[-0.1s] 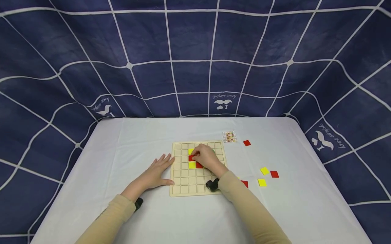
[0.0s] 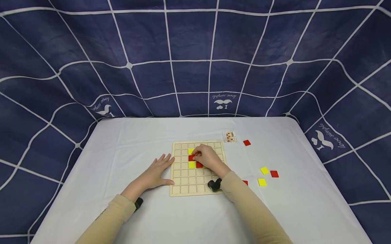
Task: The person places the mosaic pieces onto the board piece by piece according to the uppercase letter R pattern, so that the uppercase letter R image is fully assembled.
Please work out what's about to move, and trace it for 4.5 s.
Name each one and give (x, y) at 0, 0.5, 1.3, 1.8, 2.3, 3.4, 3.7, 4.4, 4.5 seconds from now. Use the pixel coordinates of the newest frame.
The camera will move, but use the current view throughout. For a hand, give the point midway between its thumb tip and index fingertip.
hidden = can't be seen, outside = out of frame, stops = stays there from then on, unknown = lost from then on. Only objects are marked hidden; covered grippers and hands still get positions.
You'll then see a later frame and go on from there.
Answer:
red square tile: (247, 143) (247, 143) (247, 142) (247, 141) (218, 149) (192, 172) stops
right hand: (190, 159) (222, 148) (246, 142) (246, 144) (217, 151) (189, 174) (192, 173) (254, 159) (261, 162)

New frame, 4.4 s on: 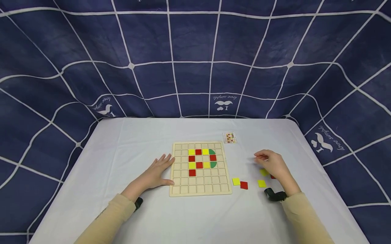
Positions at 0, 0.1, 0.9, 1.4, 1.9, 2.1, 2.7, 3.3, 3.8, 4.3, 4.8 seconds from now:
yellow square tile: (264, 172) (264, 172) (264, 170) (262, 167) (250, 160) (240, 161) (206, 168) (193, 179) stops
right hand: (254, 160) (261, 164) (262, 173) (261, 169) (248, 162) (239, 162) (204, 171) (189, 180) (188, 183) (190, 182) (225, 176)

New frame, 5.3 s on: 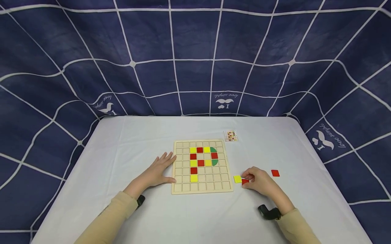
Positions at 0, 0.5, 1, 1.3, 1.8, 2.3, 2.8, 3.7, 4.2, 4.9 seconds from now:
red square tile: (246, 182) (246, 182) (231, 169) (216, 168) (197, 178) (193, 185) stops
yellow square tile: (238, 179) (238, 179) (238, 179) (238, 179) (238, 179) (238, 179) (238, 179) (238, 179) (238, 179) (231, 171)
right hand: (241, 185) (243, 188) (230, 172) (214, 171) (194, 181) (189, 186) (191, 188) (231, 175) (235, 183) (230, 173)

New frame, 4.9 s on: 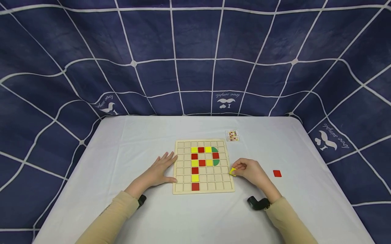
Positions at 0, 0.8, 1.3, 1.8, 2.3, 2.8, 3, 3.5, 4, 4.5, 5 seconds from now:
yellow square tile: (233, 171) (202, 169) stops
red square tile: (277, 174) (277, 174) (277, 174) (277, 174) (277, 174) (277, 172) (277, 172) (276, 170) (264, 165) (228, 167) (212, 176)
right hand: (231, 173) (201, 170) (200, 170) (201, 171) (236, 162) (270, 168) (276, 171) (276, 173) (261, 168) (229, 168) (210, 177)

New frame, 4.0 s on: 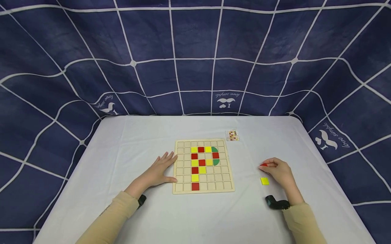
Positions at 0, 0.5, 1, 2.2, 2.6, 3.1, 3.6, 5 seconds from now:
red square tile: (264, 165) (228, 167) (212, 176) stops
yellow square tile: (265, 181) (265, 181) (265, 181) (265, 181) (265, 181) (265, 180) (254, 175) hidden
right hand: (261, 168) (229, 168) (210, 177) (238, 170) (258, 176) (262, 184) (251, 178) unknown

